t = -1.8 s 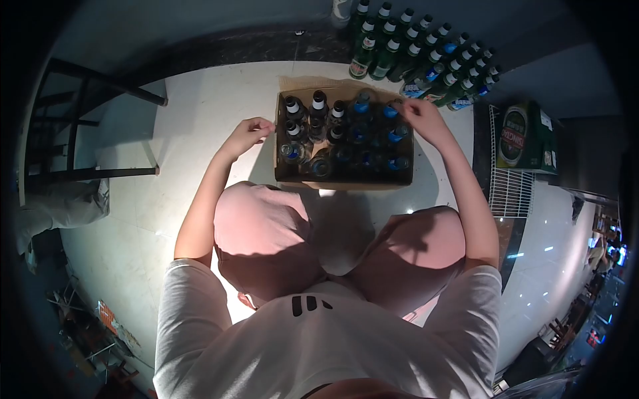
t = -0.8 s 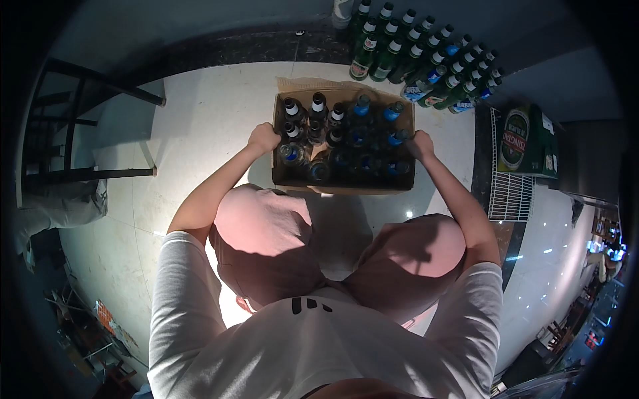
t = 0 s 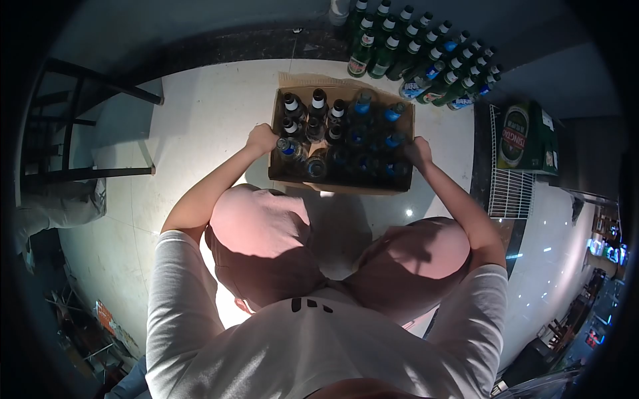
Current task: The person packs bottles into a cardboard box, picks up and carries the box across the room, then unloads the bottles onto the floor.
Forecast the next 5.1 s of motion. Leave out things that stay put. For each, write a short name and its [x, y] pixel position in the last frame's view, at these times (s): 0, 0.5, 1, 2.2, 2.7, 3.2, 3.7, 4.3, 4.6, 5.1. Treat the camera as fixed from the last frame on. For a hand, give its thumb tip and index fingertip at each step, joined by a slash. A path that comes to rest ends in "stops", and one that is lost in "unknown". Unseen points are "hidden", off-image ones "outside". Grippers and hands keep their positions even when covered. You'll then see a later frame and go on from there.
open cardboard box of bottles: [342, 138] [344, 144] [349, 148] [350, 148] [350, 146] [384, 124] [585, 133] hidden hidden hidden
left hand: [276, 138]/[268, 139] [276, 136]/[266, 140] [283, 142]/[273, 146] [284, 141]/[275, 140] [279, 140]/[274, 142] [284, 110]/[275, 114] outside unknown
right hand: [403, 144]/[410, 146] [408, 152]/[416, 153] [411, 157]/[415, 158] [404, 160]/[411, 157] [415, 156]/[419, 159] [459, 150]/[459, 158] [597, 212]/[589, 231] unknown

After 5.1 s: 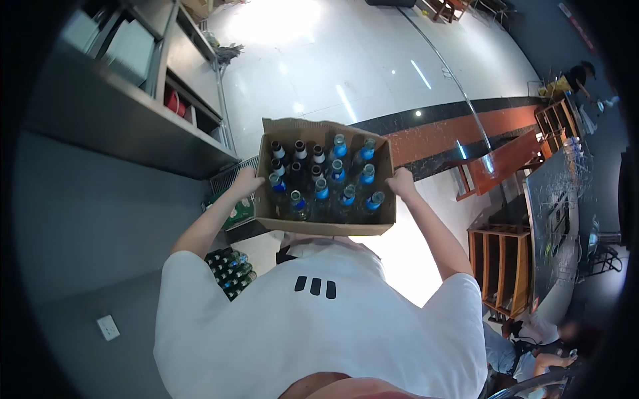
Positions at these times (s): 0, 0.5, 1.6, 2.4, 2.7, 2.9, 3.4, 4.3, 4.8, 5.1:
open cardboard box of bottles: [326, 182] [394, 73] [469, 12] [495, 6] [500, 4] [501, 2] outside outside outside outside
left hand: [261, 183]/[259, 183] [344, 56]/[337, 57] outside outside outside outside outside outside outside outside
right hand: [387, 182]/[393, 181] [439, 95]/[442, 98] [491, 32]/[493, 35] [511, 19]/[512, 21] [514, 16]/[515, 18] [515, 14]/[515, 15] [509, 1]/[509, 2] outside outside outside

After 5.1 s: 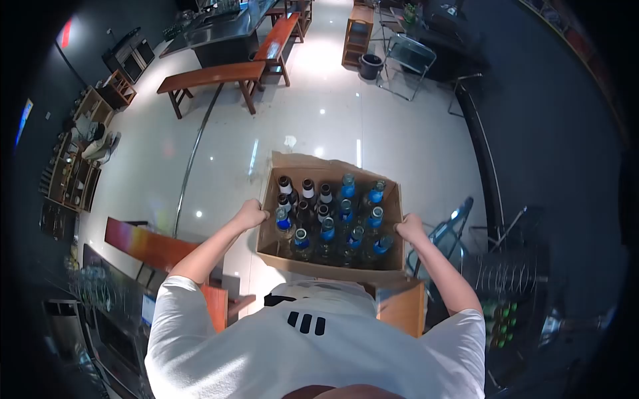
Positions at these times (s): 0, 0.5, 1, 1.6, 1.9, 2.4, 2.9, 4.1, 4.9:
open cardboard box of bottles: [332, 219] [329, 85] [331, 28] [335, 3] outside outside [363, 6] stops
left hand: [266, 212]/[260, 215] [283, 81]/[279, 85] [301, 23]/[297, 26] [313, 1]/[309, 2] outside outside [346, 2]/[344, 3] stops
right hand: [397, 225]/[400, 226] [379, 93]/[382, 97] [366, 34]/[368, 36] [360, 6]/[362, 9] outside [374, 1]/[376, 2] [378, 10]/[380, 11] stops

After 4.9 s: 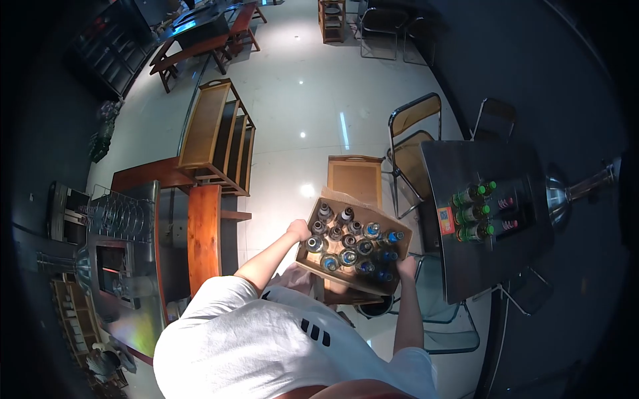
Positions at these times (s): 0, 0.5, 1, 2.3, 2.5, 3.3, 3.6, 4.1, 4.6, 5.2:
open cardboard box of bottles: [353, 244] [353, 244] [338, 238] [270, 63] [272, 39] outside outside outside outside outside
left hand: [307, 232]/[302, 229] [305, 231]/[302, 230] [295, 213]/[290, 212] [238, 62]/[236, 64] [241, 39]/[239, 41] outside outside outside outside outside
right hand: [398, 258]/[402, 260] [399, 260]/[403, 262] [386, 266]/[389, 268] [313, 64]/[317, 66] [310, 39]/[313, 41] outside outside outside outside outside

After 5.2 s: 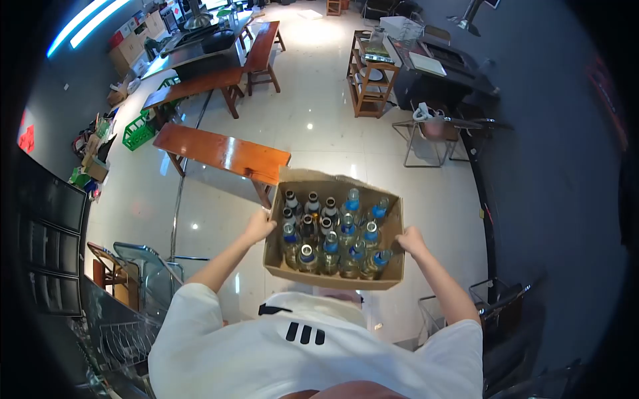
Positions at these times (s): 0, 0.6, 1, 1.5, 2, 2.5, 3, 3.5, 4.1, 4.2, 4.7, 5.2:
open cardboard box of bottles: [334, 232] [336, 74] [325, 35] [316, 9] outside outside outside outside outside outside outside outside
left hand: [274, 223]/[270, 225] [295, 74]/[292, 77] [296, 33]/[294, 35] [294, 8]/[292, 9] outside outside outside outside outside outside outside outside
right hand: [397, 237]/[400, 240] [380, 81]/[384, 84] [359, 41]/[362, 44] [342, 13]/[345, 14] outside outside outside outside outside outside outside outside

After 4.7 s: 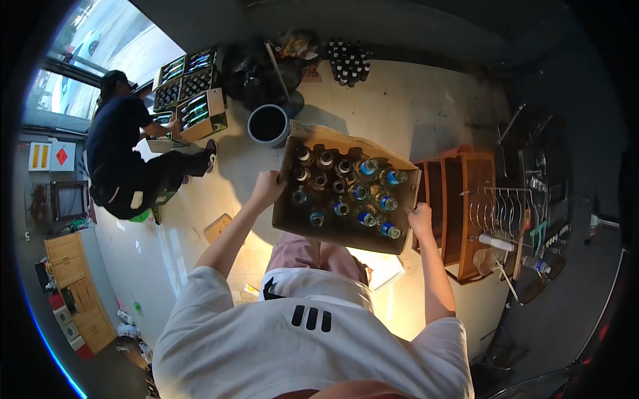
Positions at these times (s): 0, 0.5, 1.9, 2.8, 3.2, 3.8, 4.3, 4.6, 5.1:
open cardboard box of bottles: [345, 191] [348, 117] [345, 114] [348, 105] stops
clear bottle with blue label: [366, 168] [366, 168] [366, 168] [342, 95] [352, 79] [342, 69] [339, 78] [342, 77] hidden
clear bottle with blue label: [393, 178] [393, 178] [393, 178] [353, 90] [360, 73] [355, 80] [356, 87] [355, 88] hidden
left hand: [285, 180]/[281, 182] [300, 112]/[298, 113] [316, 114]/[313, 115] [341, 96]/[338, 92] [356, 80]/[356, 72] [346, 70]/[340, 66] [343, 78]/[338, 74] [345, 79]/[340, 74] [349, 79]/[346, 74]
right hand: [406, 208]/[411, 211] [394, 124]/[400, 127] [376, 106]/[377, 106] [351, 88]/[354, 84] [356, 73]/[360, 72] [352, 82]/[354, 79] [352, 89]/[355, 87] [351, 89]/[354, 87] [343, 69]/[344, 60]

